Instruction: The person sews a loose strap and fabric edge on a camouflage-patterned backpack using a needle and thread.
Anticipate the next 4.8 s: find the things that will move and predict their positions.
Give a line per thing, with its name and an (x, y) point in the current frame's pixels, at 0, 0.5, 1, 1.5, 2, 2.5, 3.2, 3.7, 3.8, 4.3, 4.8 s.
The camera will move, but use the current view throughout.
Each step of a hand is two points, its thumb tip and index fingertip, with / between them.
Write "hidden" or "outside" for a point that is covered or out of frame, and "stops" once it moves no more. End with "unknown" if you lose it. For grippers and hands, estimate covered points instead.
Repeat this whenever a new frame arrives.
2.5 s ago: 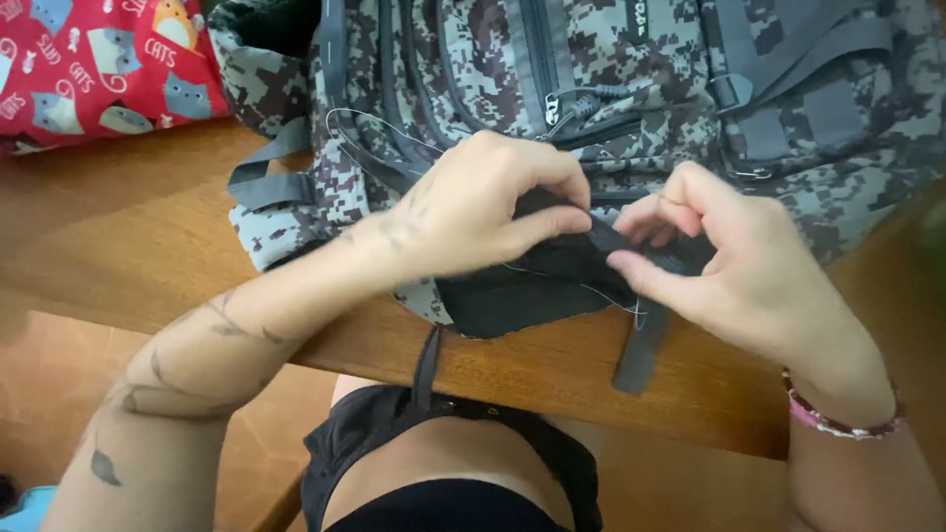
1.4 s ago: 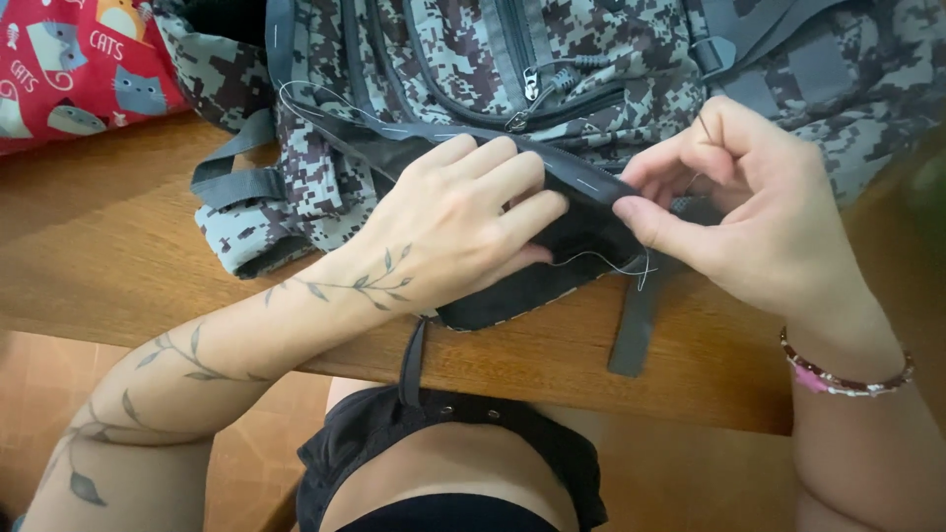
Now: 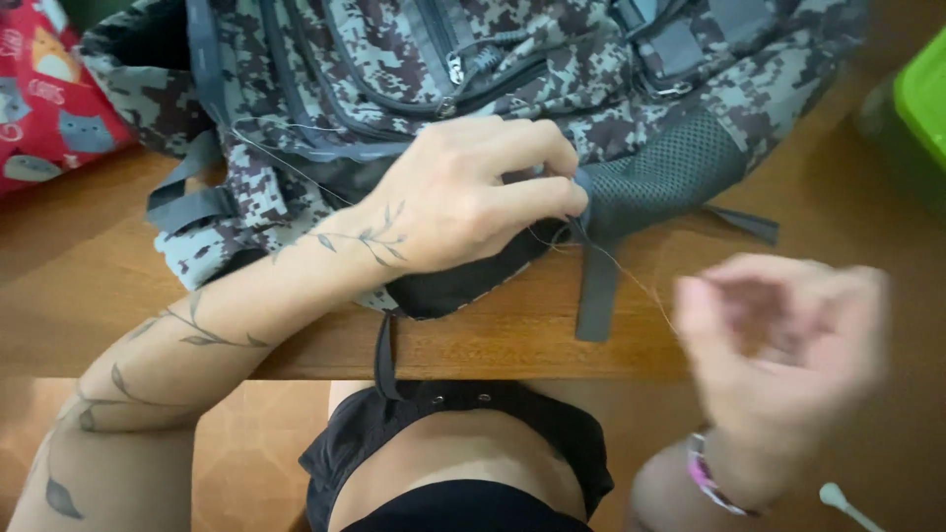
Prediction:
camouflage backpack: (488, 92) (489, 93) (476, 96) (476, 69) (469, 79) (470, 90) (466, 95) (455, 105) (453, 100) (415, 110) (457, 129)
sewing needle with white thread: (668, 318) (639, 284) (644, 270) (699, 233) (662, 246) (672, 265) (695, 241) (683, 248) (681, 248) (691, 258) (706, 252)
left hand: (549, 162)/(568, 198) (572, 212)/(575, 208) (567, 200)/(567, 208) (577, 203)/(583, 202) (587, 192)/(575, 188) (572, 207)/(544, 215) (581, 202)/(517, 222) (575, 212)/(538, 216) (576, 210)/(532, 211) (543, 184)/(529, 201) (476, 275)/(506, 227)
right hand: (693, 276)/(782, 319) (607, 237)/(656, 288) (575, 234)/(650, 272) (617, 244)/(667, 269) (577, 221)/(640, 267) (594, 226)/(651, 278) (584, 217)/(659, 268) (570, 217)/(651, 272) (568, 218)/(646, 267) (580, 223)/(649, 267) (583, 219)/(660, 262)

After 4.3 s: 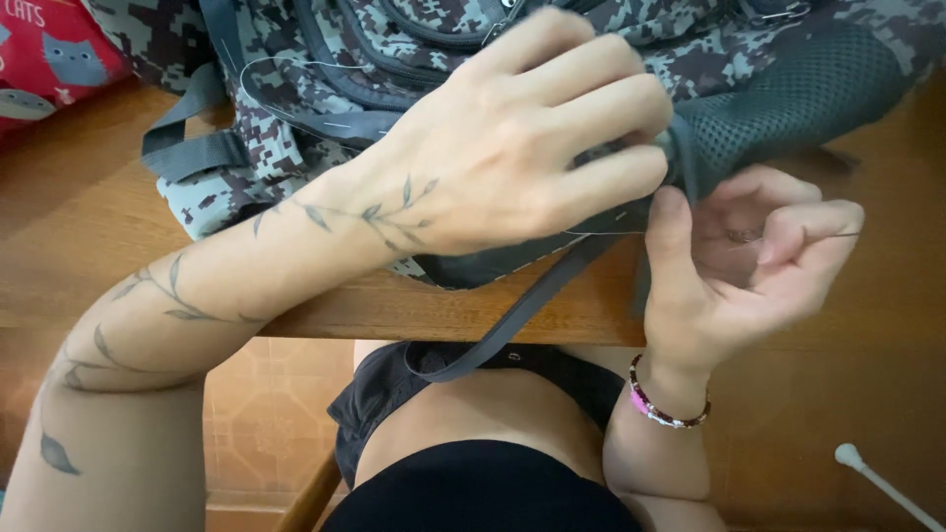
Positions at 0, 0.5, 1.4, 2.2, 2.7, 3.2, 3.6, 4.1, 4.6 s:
camouflage backpack: (473, 37) (519, 68) (526, 57) (534, 59) (535, 61) (528, 67) stops
sewing needle with white thread: (831, 236) (849, 230) (845, 212) (836, 231) (722, 282) (695, 232) (713, 216) (703, 239) (784, 268)
left hand: (656, 134)/(623, 159) (539, 253)/(569, 194) (527, 201)/(529, 209) (630, 188)/(640, 216) (594, 206)/(614, 200) (586, 187)/(592, 197) (574, 172)/(573, 204) (620, 218)/(610, 215) (613, 221)/(602, 264)
right hand: (673, 190)/(762, 247) (674, 185)/(773, 240) (665, 185)/(774, 229) (680, 201)/(767, 245) (637, 221)/(729, 286) (622, 181)/(710, 240) (645, 163)/(731, 219) (636, 199)/(719, 248) (678, 233)/(752, 264)

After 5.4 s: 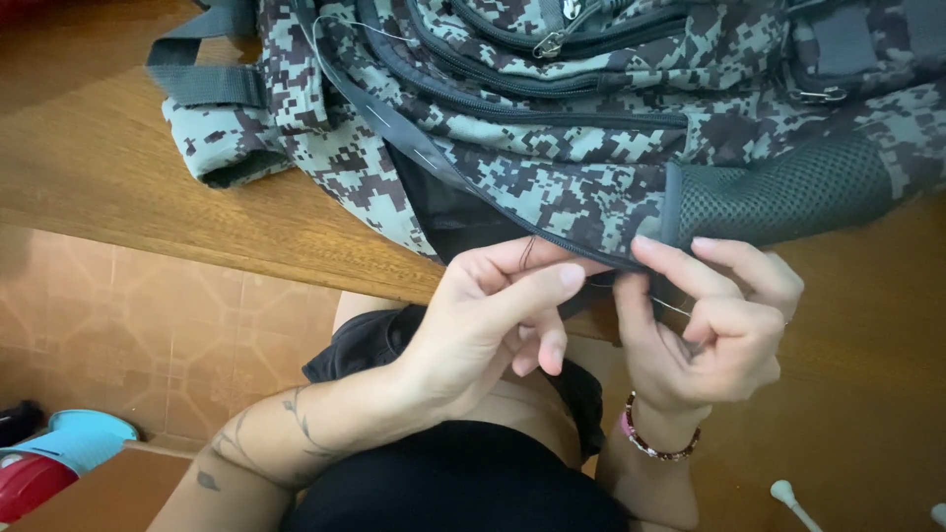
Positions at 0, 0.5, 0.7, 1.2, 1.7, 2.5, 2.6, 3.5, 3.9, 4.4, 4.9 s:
camouflage backpack: (573, 89) (571, 91) (573, 91) (571, 93) (570, 93) (578, 98) (579, 98) (613, 68) (635, 84) (590, 83) (611, 82)
sewing needle with white thread: (683, 312) (689, 312) (694, 310) (698, 311) (688, 309) (699, 311) (698, 312) (720, 298) (743, 290) (746, 300) (802, 302)
left hand: (574, 277)/(598, 269) (495, 237)/(478, 192) (565, 238)/(516, 237) (514, 221)/(523, 220) (511, 215)/(532, 212) (629, 229)/(635, 236) (629, 229)/(633, 235) (643, 185)/(648, 193) (638, 198)/(635, 198) (645, 262)/(641, 209) (674, 232)/(669, 224)
right hand: (647, 248)/(691, 329) (641, 265)/(698, 327) (647, 264)/(706, 328) (651, 261)/(710, 328) (641, 250)/(702, 324) (647, 255)/(710, 326) (650, 254)/(706, 322) (675, 248)/(728, 307) (643, 245)/(723, 305) (661, 242)/(731, 308) (703, 246)/(773, 306)

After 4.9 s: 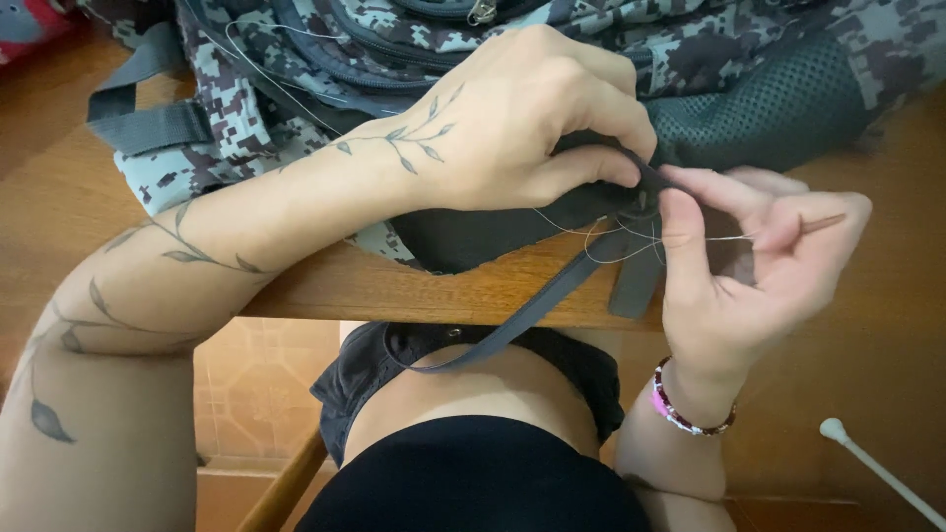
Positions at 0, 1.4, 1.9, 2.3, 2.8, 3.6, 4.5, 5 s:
camouflage backpack: (540, 18) (535, 30) (560, 28) (543, 34) (529, 42) (521, 41) (523, 50) (522, 52)
sewing needle with white thread: (798, 226) (752, 224) (771, 206) (778, 204) (814, 213) (652, 213) (653, 218) (652, 232)
left hand: (645, 174)/(639, 167) (633, 189)/(637, 178) (598, 178)/(592, 171) (625, 256)/(618, 152) (642, 180)/(647, 181) (641, 176)/(641, 174) (646, 178)/(614, 198) (655, 207)/(652, 203)
right hand: (679, 184)/(767, 237) (662, 184)/(739, 240) (669, 186)/(743, 234) (669, 189)/(742, 233) (777, 219)/(761, 234) (661, 239)/(672, 225) (654, 224)/(658, 224) (649, 229)/(671, 235)

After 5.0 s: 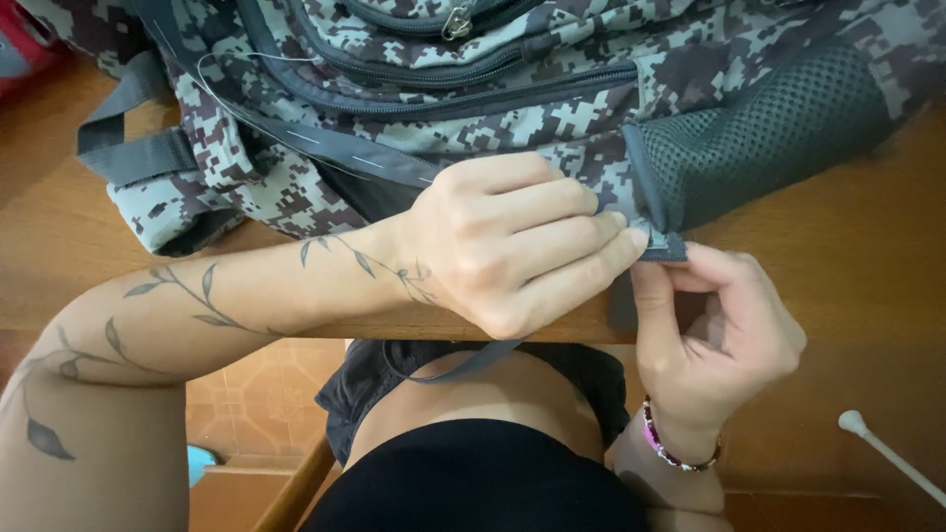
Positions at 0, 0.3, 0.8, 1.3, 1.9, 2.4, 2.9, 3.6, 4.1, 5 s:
camouflage backpack: (495, 71) (498, 70) (496, 67) (491, 71) (490, 81) (525, 48) (497, 53) (512, 52) (507, 52) (517, 60)
sewing needle with white thread: (642, 248) (642, 256) (653, 221) (694, 265) (724, 293) hidden hidden (703, 241) (687, 260) (716, 248)
left hand: (634, 236)/(633, 229) (634, 253)/(635, 225) (635, 210)/(634, 201) (628, 213)/(633, 205) (658, 234)/(629, 218) (594, 221)/(595, 206) (571, 210)/(570, 193) (594, 196)/(550, 184) (587, 179)/(554, 180) (578, 216)/(559, 224)
right hand: (639, 245)/(663, 251) (654, 242)/(663, 250) (662, 226)/(667, 230) (718, 258)/(721, 261) (633, 255)/(709, 219) (659, 203)/(658, 203) (662, 202)/(667, 197) (622, 221)/(656, 206) (622, 223)/(659, 222) (638, 221)/(708, 208)

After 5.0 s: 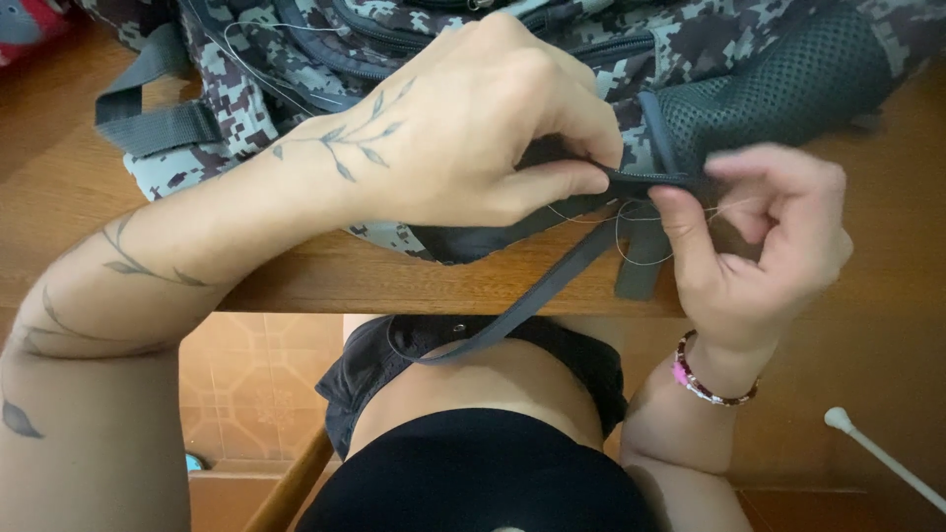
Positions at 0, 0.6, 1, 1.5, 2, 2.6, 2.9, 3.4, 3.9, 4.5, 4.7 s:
camouflage backpack: (547, 22) (526, 33) (515, 22) (527, 19) (525, 27) (527, 34) (525, 32) (524, 36) (518, 37) (505, 34) (502, 36)
sewing needle with white thread: (732, 205) (739, 191) (744, 181) (820, 137) (702, 185) (656, 189) (664, 187) stops
left hand: (606, 170)/(586, 179) (620, 198)/(618, 152) (666, 164)/(651, 162) (667, 160)/(666, 157) (659, 156)/(654, 154) (663, 151)/(648, 146) (662, 153)/(647, 148) (661, 155)/(646, 151) (654, 163)/(645, 149) stops
right hand: (657, 182)/(724, 169) (671, 168)/(673, 167) (752, 191)/(741, 146) (822, 199)/(807, 169) (736, 190)/(745, 182) (657, 215)/(661, 211) (658, 211)/(666, 207) (659, 209)/(661, 206) (663, 210)/(665, 207) stops

